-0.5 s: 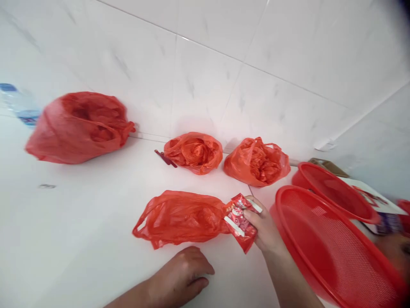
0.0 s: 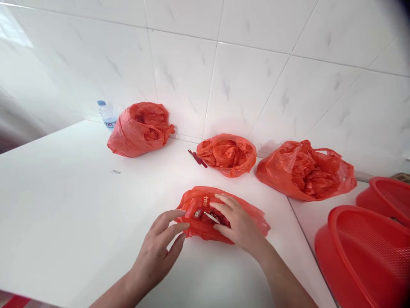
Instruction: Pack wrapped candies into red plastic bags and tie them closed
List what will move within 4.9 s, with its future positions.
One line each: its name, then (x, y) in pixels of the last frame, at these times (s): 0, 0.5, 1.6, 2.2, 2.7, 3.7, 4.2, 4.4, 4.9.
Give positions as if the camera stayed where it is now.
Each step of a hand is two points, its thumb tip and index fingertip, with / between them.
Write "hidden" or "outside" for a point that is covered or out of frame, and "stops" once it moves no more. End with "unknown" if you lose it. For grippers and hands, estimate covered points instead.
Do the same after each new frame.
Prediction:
red candy packet with white ends: (215, 217) (207, 227) stops
red and gold candy pouch: (243, 227) (218, 212) (222, 215) (221, 216) (221, 217) (222, 217) (223, 221) stops
left hand: (177, 233)/(188, 228) (187, 213)/(188, 193) (199, 231)/(214, 217) unknown
right hand: (219, 223)/(210, 206) (224, 229)/(223, 208) (233, 208)/(227, 198) (229, 204)/(224, 201) (227, 204)/(223, 202) (231, 207)/(227, 203) (237, 209)/(235, 210) (238, 210)/(234, 208) (228, 226)/(219, 212)

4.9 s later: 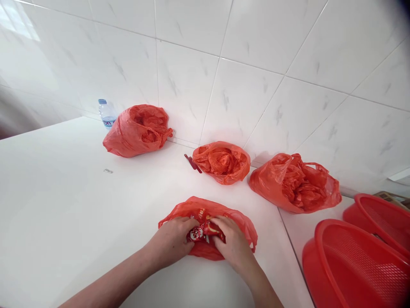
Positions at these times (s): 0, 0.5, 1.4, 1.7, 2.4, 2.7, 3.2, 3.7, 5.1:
red candy packet with white ends: (197, 233) (208, 229) (206, 212) (199, 207) (203, 195) (208, 202) (209, 202) (205, 191) (204, 205)
red and gold candy pouch: (213, 229) (222, 220) hidden hidden hidden (224, 205) (224, 205) (224, 205) (222, 212)
left hand: (188, 240)/(201, 232) (192, 235)/(208, 229) (204, 206)/(207, 210) unknown
right hand: (217, 234)/(210, 219) (235, 231)/(222, 213) (215, 222)/(220, 208) (205, 218)/(206, 220) (211, 215)/(218, 201) (219, 218)/(224, 208) (220, 217)/(224, 208) (211, 222)/(210, 228) (233, 215)/(227, 210)

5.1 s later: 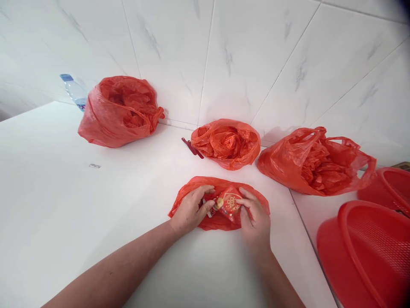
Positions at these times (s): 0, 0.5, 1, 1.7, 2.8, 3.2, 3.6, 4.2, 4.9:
red candy packet with white ends: (210, 208) (218, 212) (218, 212) (218, 212) (218, 212) (218, 212) (218, 212) (218, 212) (218, 208)
red and gold candy pouch: (230, 204) (215, 197) (218, 207) (219, 210) (241, 199) (243, 199) (244, 194) (236, 195) (236, 195)
left hand: (213, 202)/(215, 190) (213, 194)/(209, 181) (213, 192)/(205, 196) (212, 194)/(208, 196) (213, 199)/(214, 195) (213, 205)/(218, 199) (216, 207)/(215, 190) (215, 210)/(214, 186) (206, 203)/(212, 192)
right hand: (243, 206)/(236, 201) (234, 211)/(232, 199) (231, 206)/(237, 220) (233, 206)/(239, 220) (246, 202)/(248, 198) (245, 204)/(248, 202) (253, 203)/(252, 201) (235, 204)/(237, 205) (218, 215)/(218, 201)

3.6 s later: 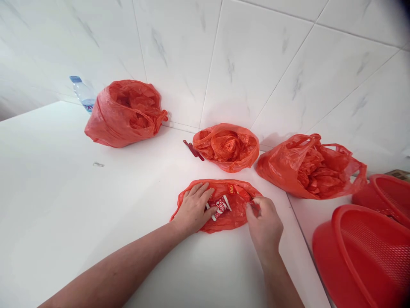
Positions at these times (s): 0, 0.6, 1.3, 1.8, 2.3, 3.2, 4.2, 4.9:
small red and silver candy: hidden hidden (203, 202) (206, 200) (209, 198) (216, 205) stops
left hand: (216, 208)/(215, 191) (215, 211)/(214, 187) (206, 204)/(212, 193) (205, 204)/(211, 184) (206, 197)/(205, 178) (210, 203)/(211, 187) (211, 205)/(213, 191) (212, 204)/(214, 191)
right hand: (252, 204)/(251, 203) (234, 205)/(236, 207) (217, 216)/(218, 202) (219, 217)/(221, 209) (216, 216)/(220, 206) (223, 208)/(224, 215) (224, 208)/(222, 212) (224, 209)/(224, 215)

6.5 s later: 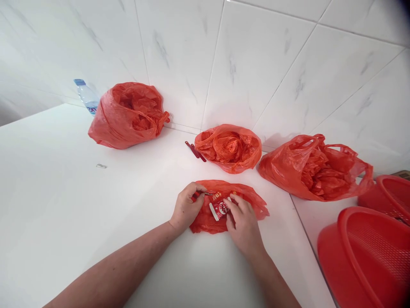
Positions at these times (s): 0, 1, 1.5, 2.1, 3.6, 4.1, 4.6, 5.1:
left hand: (202, 194)/(206, 193) (222, 218)/(221, 195) (221, 212)/(217, 191) (219, 211)/(218, 195) (203, 199)/(207, 191) (206, 202)/(217, 205) (201, 200)/(211, 201) (203, 199)/(210, 201)
right hand: (231, 213)/(224, 201) (234, 211)/(231, 203) (223, 215)/(221, 212) (220, 216)/(221, 211) (237, 215)/(229, 204) (246, 202)/(246, 197) (239, 208)/(244, 192) (234, 207)/(237, 194)

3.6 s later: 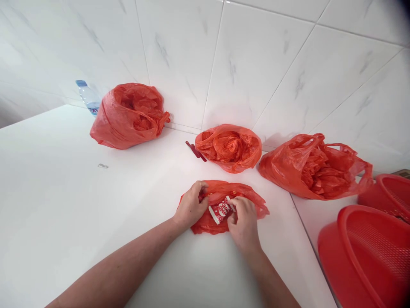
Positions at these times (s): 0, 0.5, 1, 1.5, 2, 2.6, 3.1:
red and gold candy pouch: (237, 194) (237, 194) (240, 200) (235, 199) (222, 200) stops
left hand: (204, 199)/(208, 190) (206, 201)/(217, 204) (202, 199)/(212, 200) stops
right hand: (237, 214)/(230, 204) (247, 201)/(247, 196) (240, 207)/(245, 191) (235, 206)/(238, 193) (220, 207)/(226, 193) (231, 202)/(230, 191) (233, 202)/(230, 193)

